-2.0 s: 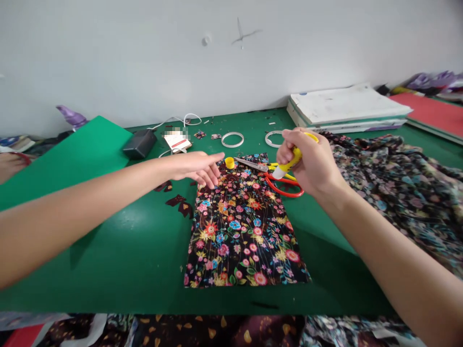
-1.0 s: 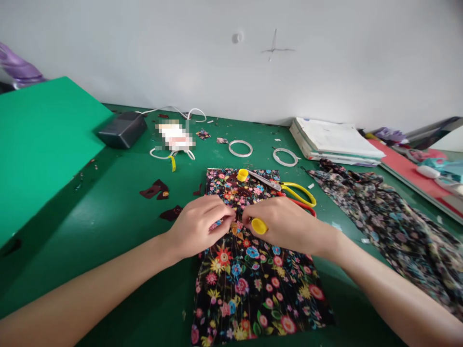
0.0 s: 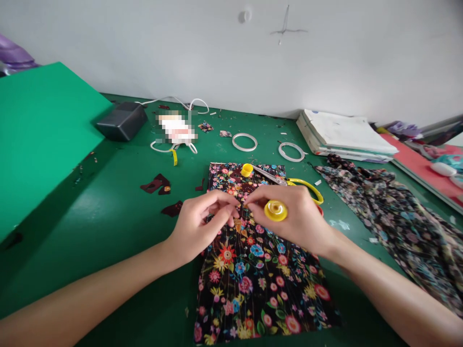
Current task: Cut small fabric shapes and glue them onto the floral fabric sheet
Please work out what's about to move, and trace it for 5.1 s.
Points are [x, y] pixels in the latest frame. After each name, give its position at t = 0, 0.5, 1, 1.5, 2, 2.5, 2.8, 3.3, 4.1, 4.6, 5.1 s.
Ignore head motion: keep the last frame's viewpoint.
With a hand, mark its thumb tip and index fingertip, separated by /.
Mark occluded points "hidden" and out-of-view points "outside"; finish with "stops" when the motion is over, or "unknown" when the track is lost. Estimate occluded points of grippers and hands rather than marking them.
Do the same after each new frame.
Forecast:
yellow glue stick: [276, 209] [279, 253] [241, 249] [243, 246] [241, 244] [242, 243] [241, 242] [241, 243] [241, 250] stops
small brown and orange fabric cutout: [242, 203] [245, 203] [249, 203] [253, 202] [252, 204] [251, 204] [253, 205] [255, 209] [266, 216] hidden hidden
left hand: [233, 208]/[239, 212] [250, 216]/[267, 251] [241, 219]/[250, 236] [242, 220]/[258, 237] [239, 217]/[253, 232] [243, 217]/[252, 236] [244, 216]/[255, 232] [243, 216]/[254, 238] [249, 220]/[253, 254] [247, 220]/[255, 255] [248, 218]/[255, 251]
right hand: [252, 202]/[247, 207] [249, 251]/[237, 261] [255, 235]/[249, 251] [260, 199]/[255, 206] [261, 208]/[254, 207] [260, 214]/[253, 211] [262, 216]/[256, 217] [267, 210]/[260, 211] [282, 208]/[275, 221] [275, 212]/[268, 225] [275, 215]/[276, 231]

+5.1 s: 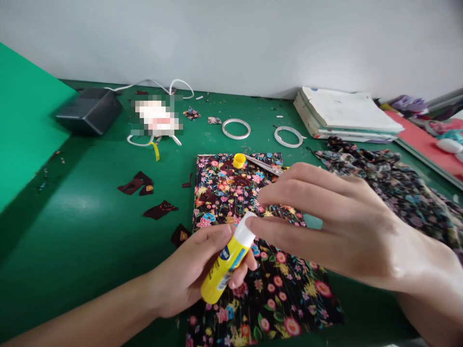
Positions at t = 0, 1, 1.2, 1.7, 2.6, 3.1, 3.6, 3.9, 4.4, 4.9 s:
left hand: [238, 222]/[248, 257] [235, 224]/[250, 263] [235, 226]/[250, 265] [237, 229]/[249, 262] [237, 226]/[256, 255] [239, 227]/[253, 267] [239, 227]/[250, 265] [238, 227]/[249, 266] [240, 228]/[248, 267] [240, 226]/[251, 259]
right hand: [268, 220]/[270, 235] [255, 173]/[255, 178] [254, 173]/[252, 178] [251, 178]/[254, 183] [252, 177]/[258, 183] [250, 178]/[257, 185] [252, 178]/[257, 185] [252, 179]/[257, 185] [252, 179]/[258, 176] [253, 176]/[258, 172]

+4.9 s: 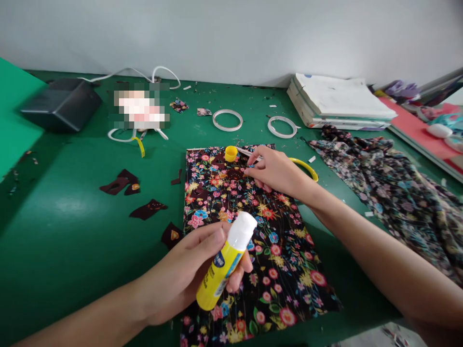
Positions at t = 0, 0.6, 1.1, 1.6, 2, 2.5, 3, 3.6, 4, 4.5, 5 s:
small brown and orange fabric cutout: [243, 173] [241, 177] hidden hidden hidden hidden hidden [238, 158] [263, 195] [252, 215] [248, 220]
left hand: [230, 224]/[243, 257] [227, 226]/[244, 267] [229, 228]/[241, 261] [232, 228]/[239, 257] [232, 230]/[241, 258] [233, 230]/[238, 256] [231, 229]/[232, 257] [231, 226]/[240, 254] [230, 221]/[240, 251] [230, 224]/[242, 255] [231, 224]/[243, 241]
right hand: [246, 169]/[251, 165] [258, 183]/[246, 179] [244, 165]/[238, 168] [222, 170]/[227, 178] [228, 168]/[229, 175] [225, 169]/[230, 176] [227, 167]/[229, 173] [244, 155]/[245, 158] [264, 192]/[276, 194] [247, 218]/[251, 211] [241, 226]/[262, 216]

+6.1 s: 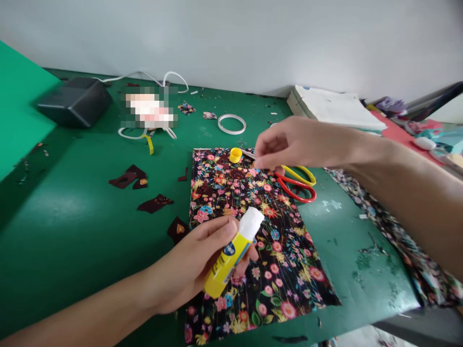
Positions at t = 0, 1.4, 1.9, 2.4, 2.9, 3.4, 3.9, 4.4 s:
yellow glue stick: [234, 253] [234, 254] [236, 255] [234, 255] [187, 201] [191, 201] [195, 204] [205, 217]
small brown and orange fabric cutout: hidden hidden hidden hidden hidden [227, 218] [229, 210] [231, 180]
left hand: [242, 218]/[248, 236] [244, 220]/[237, 247] [244, 222]/[240, 246] [242, 222]/[240, 245] [194, 175]/[209, 186] [194, 181]/[205, 190] [202, 177]/[214, 192] [208, 193]/[224, 219]
right hand: [253, 169]/[264, 172] [248, 173]/[257, 174] [243, 173]/[258, 171] [245, 169]/[265, 166] [244, 163]/[261, 173] [231, 217]/[227, 221] [231, 204]/[236, 208] [228, 174]/[237, 180]

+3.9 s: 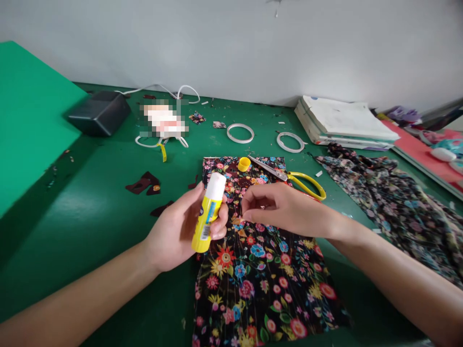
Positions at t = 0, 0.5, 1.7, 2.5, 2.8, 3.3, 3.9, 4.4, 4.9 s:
yellow glue stick: [208, 213] [219, 227] [220, 242] [223, 238] [225, 243] [227, 240] [224, 234] [228, 240] [243, 266]
small brown and orange fabric cutout: [240, 220] [245, 192] [247, 229] [247, 217] [251, 229] [250, 223] [246, 208] [250, 178] [252, 175]
left hand: [215, 186]/[226, 201] [223, 204]/[236, 229] [220, 219]/[233, 242] [221, 222]/[241, 239] [223, 232]/[241, 246] [225, 226]/[242, 243] [224, 216]/[238, 235] [231, 229]/[240, 247] [255, 275]/[254, 270]
right hand: [242, 214]/[247, 217] [242, 186]/[251, 192] [243, 237]/[239, 216] [242, 220]/[240, 220] [246, 235]/[245, 228] [244, 228]/[243, 225] [237, 209]/[250, 207] [250, 174]/[255, 181] [255, 171]/[255, 176]

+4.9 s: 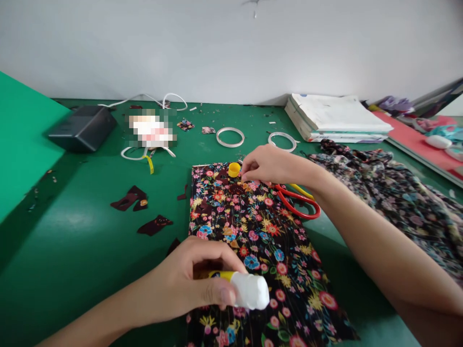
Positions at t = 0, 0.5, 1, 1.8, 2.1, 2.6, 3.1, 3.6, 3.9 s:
right hand: [245, 178]/[247, 182] [242, 180]/[245, 184] [243, 179]/[246, 183] [243, 183]/[247, 187] [243, 185]/[243, 181] [262, 177]/[243, 182] [267, 179]/[242, 182] [279, 185]/[251, 191] [269, 181]/[242, 184]

